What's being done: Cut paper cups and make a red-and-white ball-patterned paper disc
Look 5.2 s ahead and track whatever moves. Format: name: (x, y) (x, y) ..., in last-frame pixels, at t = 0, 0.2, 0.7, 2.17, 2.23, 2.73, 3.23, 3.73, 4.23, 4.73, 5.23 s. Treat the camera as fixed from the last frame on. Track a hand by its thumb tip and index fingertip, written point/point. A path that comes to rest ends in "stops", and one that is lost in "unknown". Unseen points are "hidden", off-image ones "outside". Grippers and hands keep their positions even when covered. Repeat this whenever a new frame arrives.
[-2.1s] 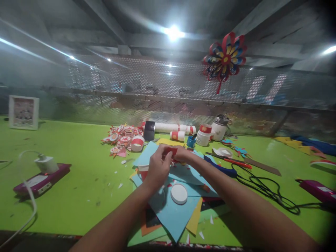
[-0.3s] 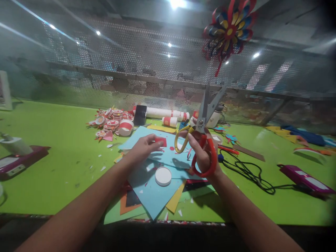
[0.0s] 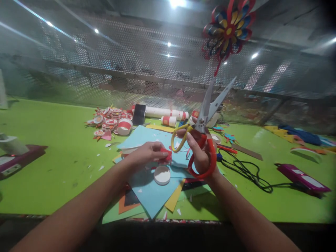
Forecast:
scissors with red and yellow handles: (200, 132) (194, 136) (197, 135) (188, 169) (185, 169) (173, 171) (166, 172) stops
small red-and-white paper cup piece: (165, 156) (154, 138) (170, 159) (147, 130) (148, 130) (154, 145) (156, 146) (155, 135) (149, 129) (142, 127) (137, 124)
left hand: (170, 153)/(167, 156) (161, 141)/(158, 143) (173, 158)/(172, 161) (153, 130)/(150, 133) (152, 130)/(150, 133) (159, 146)/(155, 148) (160, 149)/(155, 151) (162, 138)/(156, 136) (152, 129)/(152, 130) (150, 129)/(147, 126) (141, 124)/(140, 123)
right hand: (189, 135)/(189, 122) (186, 137)/(187, 128) (186, 138)/(186, 128) (175, 172)/(182, 169) (174, 172)/(180, 168) (169, 173)/(173, 159) (165, 169)/(169, 167) (190, 144)/(189, 147) (190, 135)/(188, 138) (184, 135)/(181, 139) (184, 139)/(181, 141)

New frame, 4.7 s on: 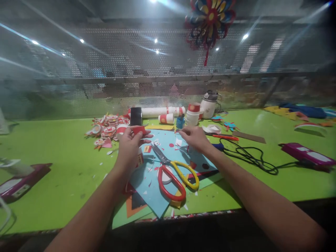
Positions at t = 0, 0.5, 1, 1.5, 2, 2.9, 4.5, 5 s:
small red-and-white paper cup piece: (138, 130) (132, 128) (127, 128) (150, 134) (153, 137) (125, 125) (153, 139) (158, 142)
left hand: (145, 131)/(142, 129) (136, 128)/(134, 126) (130, 128)/(129, 125) (155, 134)/(155, 134) (155, 138)/(158, 136) (128, 127)/(126, 124) (157, 139)/(156, 139) (163, 146)/(164, 147)
right hand: (181, 132)/(179, 136) (182, 135)/(179, 138) (168, 135)/(166, 138) (198, 112)/(195, 115) (186, 128)/(184, 131) (164, 134)/(162, 136) unknown

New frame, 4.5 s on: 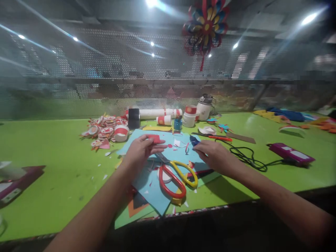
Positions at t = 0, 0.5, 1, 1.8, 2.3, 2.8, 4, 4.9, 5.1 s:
small red-and-white paper cup piece: (153, 139) (159, 142) (165, 145) (166, 145) (172, 141) (166, 147) stops
left hand: (157, 140)/(156, 139) (163, 146)/(165, 147) (166, 144)/(166, 145) (167, 145)/(166, 139) (165, 148)/(169, 145) (169, 150)/(172, 150) (170, 148)/(165, 150) (171, 144)/(170, 150) (170, 144)/(168, 150)

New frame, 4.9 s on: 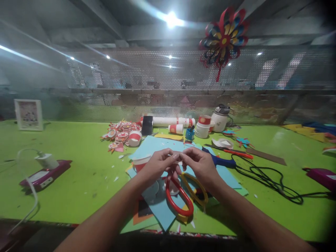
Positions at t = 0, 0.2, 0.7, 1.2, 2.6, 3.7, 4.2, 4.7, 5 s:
small red-and-white paper cup piece: (177, 155) (176, 155) (177, 155) (178, 157) (191, 147) (179, 156) (178, 156) stops
left hand: (180, 155)/(179, 161) (179, 155)/(178, 161) (179, 155)/(178, 162) (178, 156)/(177, 162) (160, 183)/(155, 189) (183, 156)/(180, 163) (179, 158)/(178, 163) (176, 156)/(179, 161) (182, 159)/(181, 161)
right hand: (180, 155)/(182, 159) (180, 154)/(181, 158) (180, 155)/(182, 159) (181, 156)/(182, 159) (189, 148)/(186, 158) (181, 155)/(184, 165) stops

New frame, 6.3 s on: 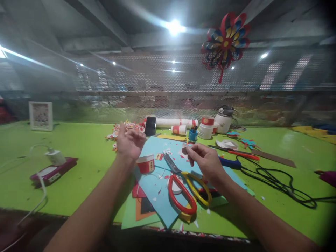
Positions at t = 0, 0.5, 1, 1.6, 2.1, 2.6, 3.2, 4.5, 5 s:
small red-and-white paper cup piece: (185, 150) (183, 151) (180, 153) (180, 154) (181, 154) (178, 151) (179, 155) (159, 136) (149, 130)
left hand: (122, 120)/(134, 137) (173, 145)/(175, 148) (185, 154)/(183, 162) (184, 156)/(182, 163) (181, 152)/(184, 162) (182, 154)/(183, 159) (183, 154)/(179, 162) (162, 136)/(162, 139) (151, 129)/(152, 133)
right hand: (186, 149)/(188, 156) (185, 151)/(185, 156) (183, 154)/(184, 158) (183, 152)/(184, 159) (184, 152)/(184, 159) (184, 150)/(184, 159) (181, 153)/(183, 160) (185, 191)/(180, 176) (182, 190)/(182, 179)

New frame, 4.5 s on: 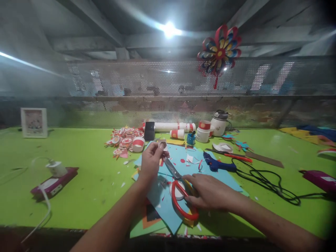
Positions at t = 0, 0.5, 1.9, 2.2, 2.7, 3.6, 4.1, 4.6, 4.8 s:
scissors with red and yellow handles: (182, 185) (182, 183) (183, 174) (182, 175) (181, 174) (182, 175) (183, 175) (202, 170) (208, 179)
small red-and-white paper cup piece: (162, 145) (153, 139) (161, 141) (162, 141) (162, 142) (162, 143) (161, 143) (162, 146) (168, 152)
left hand: (165, 144)/(164, 147) (155, 139)/(156, 141) (163, 140)/(164, 143) (163, 141)/(165, 144) (163, 142)/(165, 145) (164, 142)/(165, 144) (164, 142)/(164, 145) (165, 145)/(163, 150) (170, 152)/(168, 156)
right hand: (188, 195)/(182, 181) (184, 194)/(184, 183) (179, 180)/(177, 172) (179, 181)/(177, 173) (178, 179)/(176, 175) (177, 178)/(176, 176) (177, 177)/(177, 176) (199, 172)/(196, 175) (207, 186)/(203, 184)

